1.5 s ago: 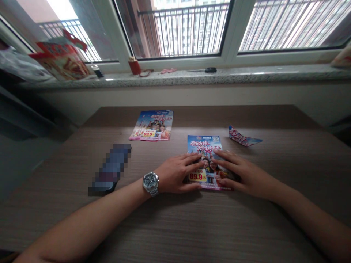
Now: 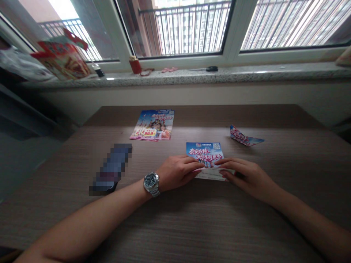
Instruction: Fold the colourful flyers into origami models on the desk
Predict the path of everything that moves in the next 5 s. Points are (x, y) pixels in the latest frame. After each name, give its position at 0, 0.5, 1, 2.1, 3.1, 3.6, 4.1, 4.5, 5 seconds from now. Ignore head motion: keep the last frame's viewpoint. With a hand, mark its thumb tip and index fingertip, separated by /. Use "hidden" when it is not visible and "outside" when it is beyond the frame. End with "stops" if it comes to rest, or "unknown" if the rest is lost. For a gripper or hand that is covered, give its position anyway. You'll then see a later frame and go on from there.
colourful flyer with white, red-bordered back: (206, 161) (208, 163) (210, 169) stops
left hand: (200, 171)/(205, 168) (199, 167)/(202, 155) (199, 169)/(203, 156) (196, 162)/(197, 150) stops
right hand: (225, 173)/(219, 172) (220, 168)/(217, 166) (219, 169)/(216, 156) (219, 166)/(219, 157) (220, 161)/(221, 158) stops

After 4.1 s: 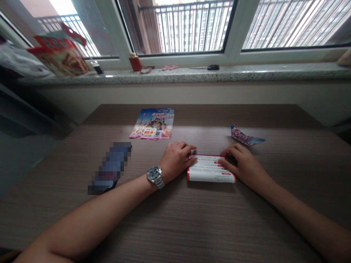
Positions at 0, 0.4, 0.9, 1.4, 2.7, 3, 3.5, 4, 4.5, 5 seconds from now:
left hand: (196, 159)/(197, 149) (196, 158)/(197, 150) (196, 159)/(196, 150) (196, 158)/(197, 151) (198, 154)/(201, 150) (208, 183)/(212, 166) (205, 173)/(211, 168) (205, 173)/(211, 167) (206, 172)/(210, 168) (205, 178)/(210, 166)
right hand: (221, 160)/(222, 158) (221, 159)/(222, 159) (221, 159)/(222, 159) (221, 159)/(222, 158) (220, 162)/(212, 159) (220, 162)/(211, 158) (221, 161)/(212, 157) (220, 164)/(211, 157) (215, 175)/(205, 162) (214, 177)/(205, 163)

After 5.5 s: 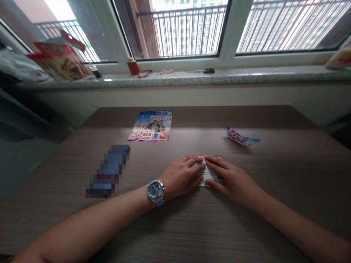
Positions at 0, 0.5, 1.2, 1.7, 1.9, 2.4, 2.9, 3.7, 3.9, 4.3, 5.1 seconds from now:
colourful flyer with white, red-bordered back: (206, 172) (206, 171) (204, 167) (202, 164) (205, 168) (206, 171) (207, 171) (208, 175) stops
left hand: (202, 178)/(207, 167) (195, 186)/(207, 166) (193, 183)/(205, 164) (199, 177)/(203, 162) (200, 178)/(203, 167) (198, 180)/(205, 169) (197, 179)/(206, 166) (194, 167)/(195, 152) stops
right hand: (209, 179)/(203, 163) (209, 181)/(205, 162) (209, 177)/(203, 159) (214, 167)/(207, 160) (214, 168)/(208, 162) (216, 170)/(206, 162) (217, 169)/(208, 162) (219, 172)/(208, 164) stops

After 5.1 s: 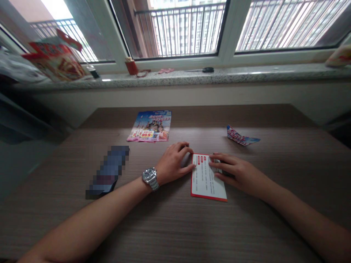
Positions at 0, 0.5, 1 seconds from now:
left hand: (194, 166)/(194, 154) (203, 185)/(208, 170) (203, 185)/(210, 172)

